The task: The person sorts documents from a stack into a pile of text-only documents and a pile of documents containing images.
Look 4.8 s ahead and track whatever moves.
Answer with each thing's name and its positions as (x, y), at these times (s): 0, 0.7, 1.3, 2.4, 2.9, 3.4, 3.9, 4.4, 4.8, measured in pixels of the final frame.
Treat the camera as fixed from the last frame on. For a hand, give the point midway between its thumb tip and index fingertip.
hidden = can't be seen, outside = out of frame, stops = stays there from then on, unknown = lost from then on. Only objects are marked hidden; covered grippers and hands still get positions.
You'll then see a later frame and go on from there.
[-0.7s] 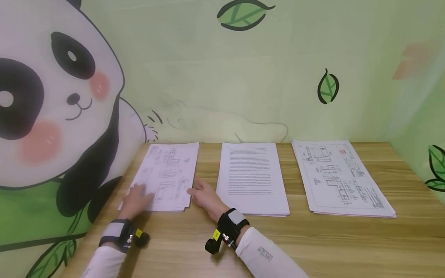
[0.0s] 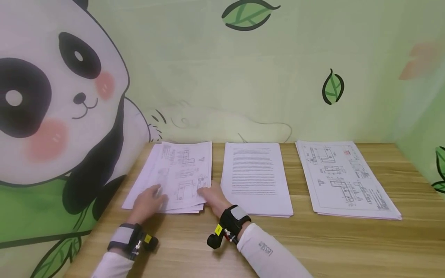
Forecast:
technical drawing sheet: (181, 175) (191, 157) (229, 148) (321, 155) (343, 172) (341, 176) stops
left hand: (166, 186) (161, 169) (203, 159) (285, 171) (304, 189) (309, 194) (286, 178) (235, 162) (200, 162)
right hand: (197, 184) (216, 168) (255, 161) (344, 167) (365, 179) (362, 181) (336, 161) (292, 155) (252, 158)

